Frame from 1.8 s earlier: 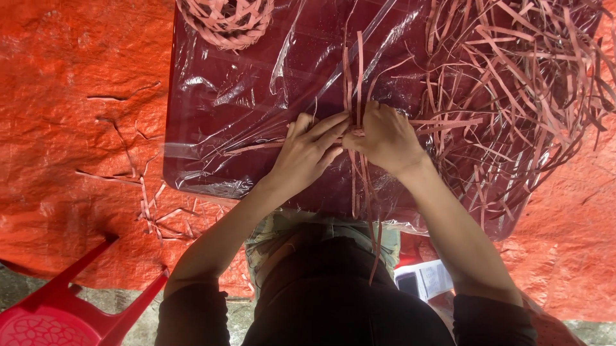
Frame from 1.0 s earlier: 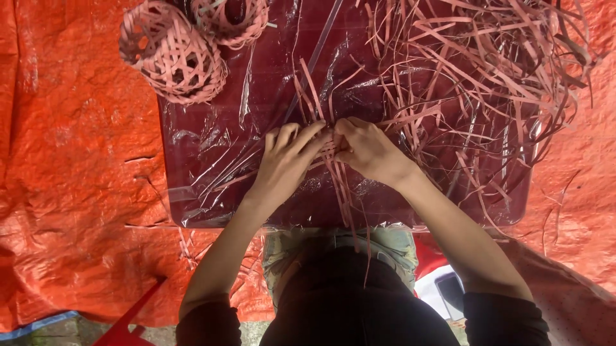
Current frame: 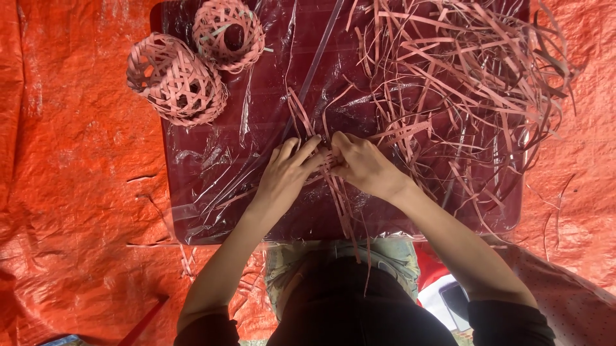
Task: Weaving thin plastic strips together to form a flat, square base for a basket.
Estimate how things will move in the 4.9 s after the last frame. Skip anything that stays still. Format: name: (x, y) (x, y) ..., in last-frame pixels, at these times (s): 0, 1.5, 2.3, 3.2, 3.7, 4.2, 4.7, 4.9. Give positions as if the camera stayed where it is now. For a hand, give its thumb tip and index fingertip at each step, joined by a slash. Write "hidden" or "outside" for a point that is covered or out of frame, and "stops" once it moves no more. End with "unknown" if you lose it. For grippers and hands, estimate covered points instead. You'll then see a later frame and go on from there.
woven pink strip base: (325, 161) (325, 167) (318, 191) (323, 179) (324, 173) stops
left hand: (311, 165)/(320, 155) (294, 159)/(329, 150) (305, 192)/(309, 166) (295, 181)/(312, 171) (298, 179)/(314, 167) (299, 178)/(316, 168) (298, 175)/(323, 163) (301, 172)/(321, 162)
right hand: (335, 174)/(337, 159) (329, 187)/(335, 169) (334, 207)/(326, 196) (327, 193)/(330, 193) (326, 189)/(330, 193) (329, 189)/(331, 195) stops

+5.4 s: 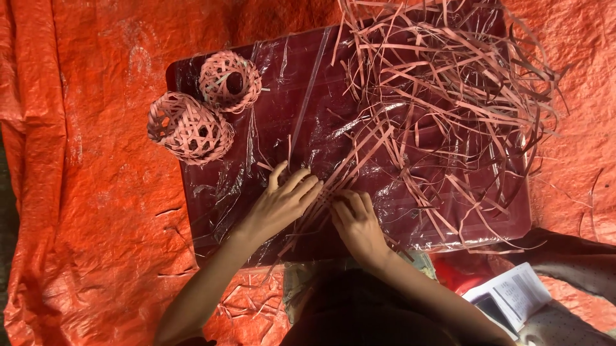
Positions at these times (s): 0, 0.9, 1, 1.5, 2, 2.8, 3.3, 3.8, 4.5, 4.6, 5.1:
thin pink plastic strip: hidden hidden hidden hidden hidden (509, 109) (395, 146) (436, 124) hidden hidden hidden
left hand: (299, 198)/(315, 189) (303, 202)/(318, 190) (307, 209)/(320, 193) (350, 222)/(355, 202) (323, 205)/(327, 188) (320, 203)/(323, 187) (322, 207)/(327, 188) (321, 208)/(326, 184) (318, 212)/(328, 183) (320, 211)/(328, 183) (315, 209)/(325, 185)
right hand: (333, 207)/(334, 205) (331, 206)/(331, 202) (331, 206)/(332, 202) (337, 210)/(338, 209) (349, 205)/(349, 199) (497, 142)/(496, 148) (408, 164)/(392, 153) (437, 145)/(427, 126) (471, 103)/(458, 88) (457, 102)/(447, 96) (498, 104)/(511, 104)

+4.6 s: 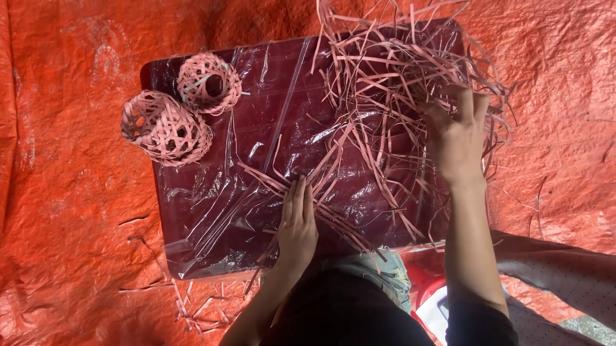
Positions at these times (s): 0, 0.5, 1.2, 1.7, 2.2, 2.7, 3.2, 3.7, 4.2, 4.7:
thin pink plastic strip: hidden hidden hidden hidden hidden (348, 162) (270, 211) (299, 224) (304, 225) (303, 237)
thin pink plastic strip: hidden hidden hidden hidden hidden hidden (363, 175) (374, 173) (328, 149) (291, 237)
right hand: (428, 109)/(420, 103) (464, 110)/(475, 110) (460, 128)/(465, 122) (483, 138)/(484, 132) unknown

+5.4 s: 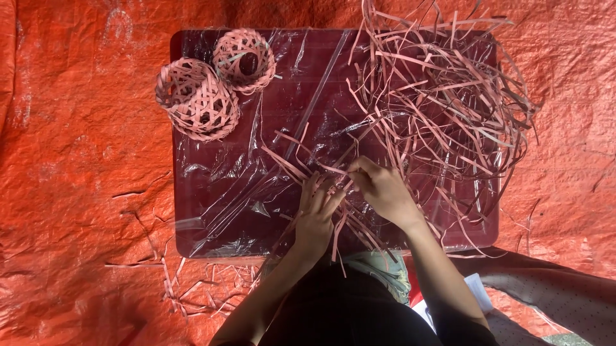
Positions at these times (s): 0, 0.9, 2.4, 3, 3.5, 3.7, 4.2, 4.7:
woven pink strip base: (324, 189) (326, 190) (328, 194) (324, 192) (325, 194) (327, 193) (331, 198) (326, 212)
left hand: (320, 204)/(343, 196) (316, 209)/(329, 172) (309, 195)/(325, 174) (318, 196)/(326, 177) (318, 197)/(328, 177) (319, 202)/(328, 179) (318, 195)/(332, 172) (304, 206)/(319, 180)
right hand: (355, 180)/(348, 178) (350, 194)/(341, 189) (336, 196)/(338, 183) (335, 195)/(333, 186) (337, 198)/(336, 188) (344, 201)/(345, 191) (349, 199)/(362, 187) (345, 197)/(353, 182)

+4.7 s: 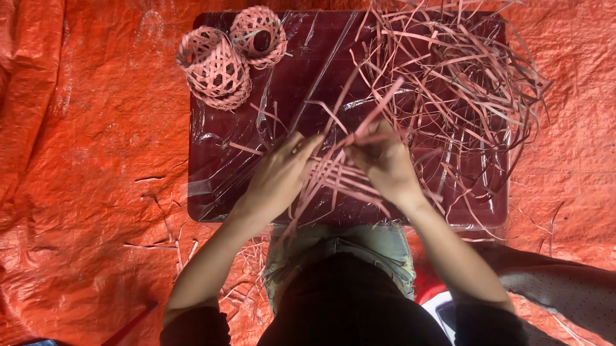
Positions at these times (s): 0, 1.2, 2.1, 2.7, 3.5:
woven pink strip base: (326, 168) (336, 159) (336, 156) (338, 158) (338, 152)
left hand: (306, 164)/(321, 138) (327, 161)/(322, 142) (335, 160)/(346, 145) (333, 164)/(347, 146) (337, 169)/(345, 148)
right hand: (344, 152)/(352, 139) (353, 144)/(354, 137) (349, 176)/(347, 173) (349, 185)/(351, 175) (351, 181)/(350, 162)

